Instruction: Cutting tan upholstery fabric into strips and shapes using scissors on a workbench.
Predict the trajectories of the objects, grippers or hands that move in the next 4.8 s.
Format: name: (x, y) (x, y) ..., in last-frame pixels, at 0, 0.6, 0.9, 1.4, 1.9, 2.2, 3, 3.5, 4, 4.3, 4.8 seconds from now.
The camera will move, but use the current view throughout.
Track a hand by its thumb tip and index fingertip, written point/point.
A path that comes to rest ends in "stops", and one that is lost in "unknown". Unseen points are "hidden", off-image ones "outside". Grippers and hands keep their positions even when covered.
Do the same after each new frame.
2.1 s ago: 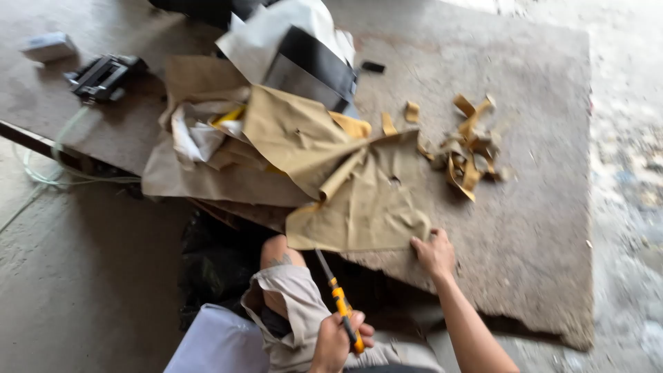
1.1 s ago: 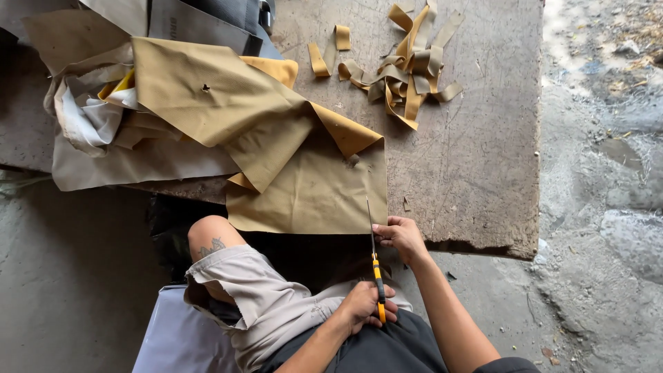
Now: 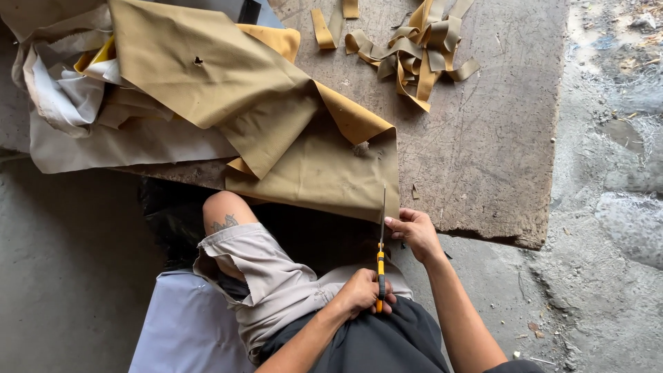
left hand: (392, 288)/(389, 290) (389, 285)/(390, 284) (383, 282)/(383, 278) (379, 281)/(380, 283) (382, 286)/(378, 285) (382, 288)/(381, 284) (379, 287)/(380, 281) (383, 291)/(379, 282) stops
right hand: (385, 222)/(385, 217) (386, 246)/(390, 245) (390, 250)/(390, 249) (380, 200)/(370, 188) (390, 182)/(398, 145) (384, 188)/(378, 161) (381, 215)/(395, 162) (382, 215)/(391, 168) (384, 216)/(396, 167) (383, 219)/(395, 169) (384, 230)/(392, 180)

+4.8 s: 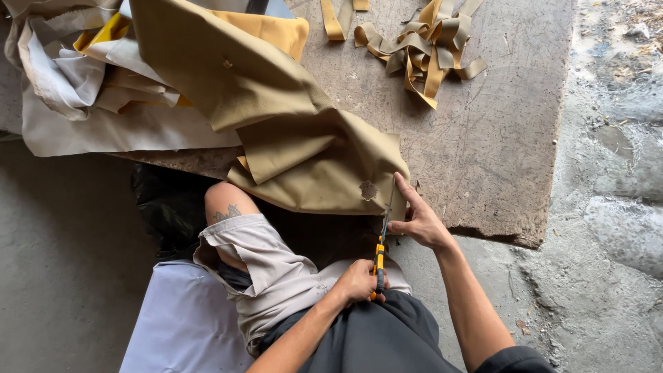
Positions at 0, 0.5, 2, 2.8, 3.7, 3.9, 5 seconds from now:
yellow and black scissors: (380, 250) (380, 247) (392, 222) (407, 197) (337, 260) (334, 257) (345, 261)
large tan fabric sheet: (285, 116) (285, 120) (298, 132) (293, 129) (293, 129) (292, 123) (300, 122)
tan fabric strip: hidden hidden (412, 188) (420, 191) (428, 67) stops
left hand: (389, 284)/(386, 279) (390, 282)/(386, 273) (400, 258)/(398, 254) (409, 231)/(407, 231) (340, 293)/(343, 290) (343, 290)/(344, 285) (354, 294)/(375, 294)
right hand: (390, 225)/(399, 175) (389, 216)/(396, 175) (407, 219)/(417, 175) (417, 223)/(426, 178) (372, 165)/(384, 141) (394, 141)/(389, 138) (370, 223)/(365, 221)

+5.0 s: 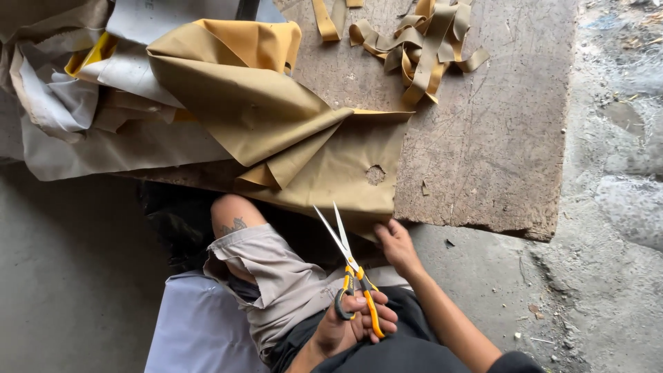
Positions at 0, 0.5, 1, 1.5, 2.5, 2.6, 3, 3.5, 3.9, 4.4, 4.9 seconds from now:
yellow and black scissors: (353, 269) (380, 281) (375, 278) (374, 272) (370, 253) (373, 248) (374, 246) (365, 256) (375, 253) (386, 237) (397, 220)
tan fabric strip: hidden hidden hidden (387, 235) (392, 243) (392, 245) (394, 249) (400, 239) (400, 240) (400, 250) (413, 249)
left hand: (364, 303)/(385, 300) (399, 319)/(403, 317) (387, 315)/(386, 324) (384, 308)/(381, 314) (382, 289)/(372, 290) (384, 283)/(372, 286) (379, 284)/(375, 286) (375, 292)/(369, 295) (385, 285)/(381, 292) (389, 271)/(389, 280) (405, 252)/(404, 253)
right hand: (376, 225)/(371, 223) (382, 195)/(384, 191) (379, 241)/(379, 236) (380, 257)/(380, 256) (389, 278)/(393, 275) (389, 283)/(392, 280) (392, 288)/(396, 284) (397, 278)/(402, 275) (402, 281)/(411, 282) (396, 305)/(398, 303) (411, 304)/(416, 305)

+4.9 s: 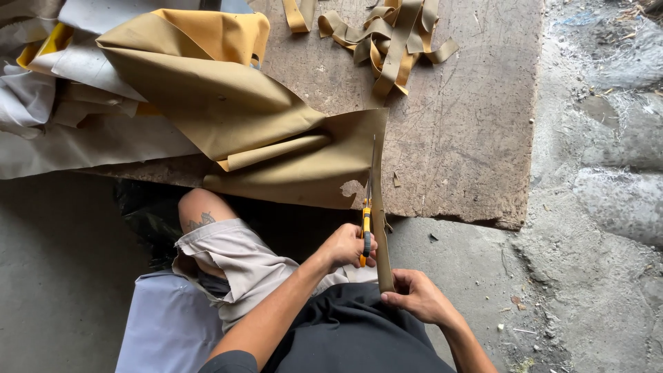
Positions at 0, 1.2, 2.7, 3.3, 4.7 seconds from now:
yellow and black scissors: (367, 212) (356, 159) (299, 254) (311, 248) (253, 189)
large tan fabric sheet: (264, 126) (257, 123) (257, 123) (254, 121) (292, 154)
tan fabric strip: (381, 240) (400, 256) (418, 82) stops
left hand: (375, 243)/(374, 245) (374, 192)/(370, 189) (324, 286)/(323, 270) (333, 279)/(328, 273) (282, 217)/(262, 221)
right hand: (380, 295)/(385, 296) (396, 292)/(409, 295) (353, 130)/(368, 126) (343, 130)/(352, 124) (415, 199)/(422, 178)

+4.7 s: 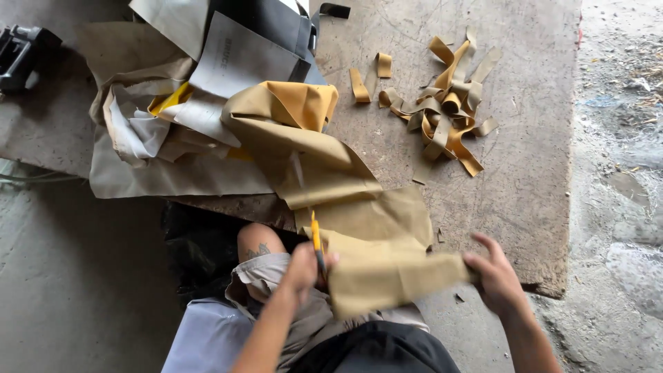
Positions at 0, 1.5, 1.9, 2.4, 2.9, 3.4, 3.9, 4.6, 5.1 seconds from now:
yellow and black scissors: (315, 230) (400, 309) (414, 303) (414, 296) (409, 293) (407, 302) (408, 289) (408, 287) (411, 277)
large tan fabric sheet: (347, 202) (351, 156) (358, 160) (360, 168) (360, 175) (360, 179) stops
left hand: (338, 258)/(321, 260) (411, 346)/(412, 348) (427, 335)/(425, 338) (426, 329)/(422, 331) (421, 321)/(417, 324) (413, 334)/(410, 336) (417, 324)/(410, 325) (419, 321)/(412, 320) (417, 308)/(413, 309)
right hand: (465, 255)/(468, 235) (415, 226)/(411, 213) (422, 254)/(422, 234) (420, 264)/(425, 239) (413, 283)/(416, 247) (418, 272)/(420, 251) (413, 284)/(420, 252) (420, 305)/(423, 272) (420, 314)/(422, 287)

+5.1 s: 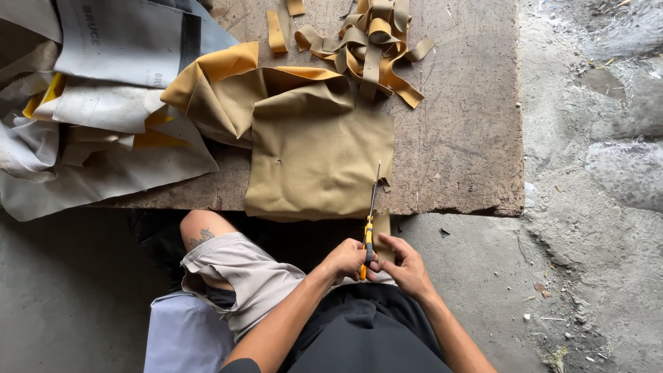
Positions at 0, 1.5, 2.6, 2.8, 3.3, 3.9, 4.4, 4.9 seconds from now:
yellow and black scissors: (369, 229) (367, 229) (376, 228) (377, 216) (383, 208) (391, 201) (393, 206) (316, 261)
notched tan fabric strip: (382, 230) (382, 220) (387, 219) (388, 217) (393, 209) (402, 204) (410, 221) (398, 225)
left hand: (378, 259)/(375, 260) (373, 260)/(370, 259) (385, 259)/(383, 262) (386, 245)/(384, 249) (394, 234)/(389, 239) (396, 229)/(394, 235) (396, 237)/(395, 239) (324, 287)/(328, 284)
right hand: (383, 264)/(381, 237) (382, 184)/(381, 187) (383, 203)/(382, 203) (384, 206)/(383, 207) (390, 215)/(389, 216) (401, 225)/(400, 226) (407, 250)/(406, 250) (393, 234)/(406, 217)

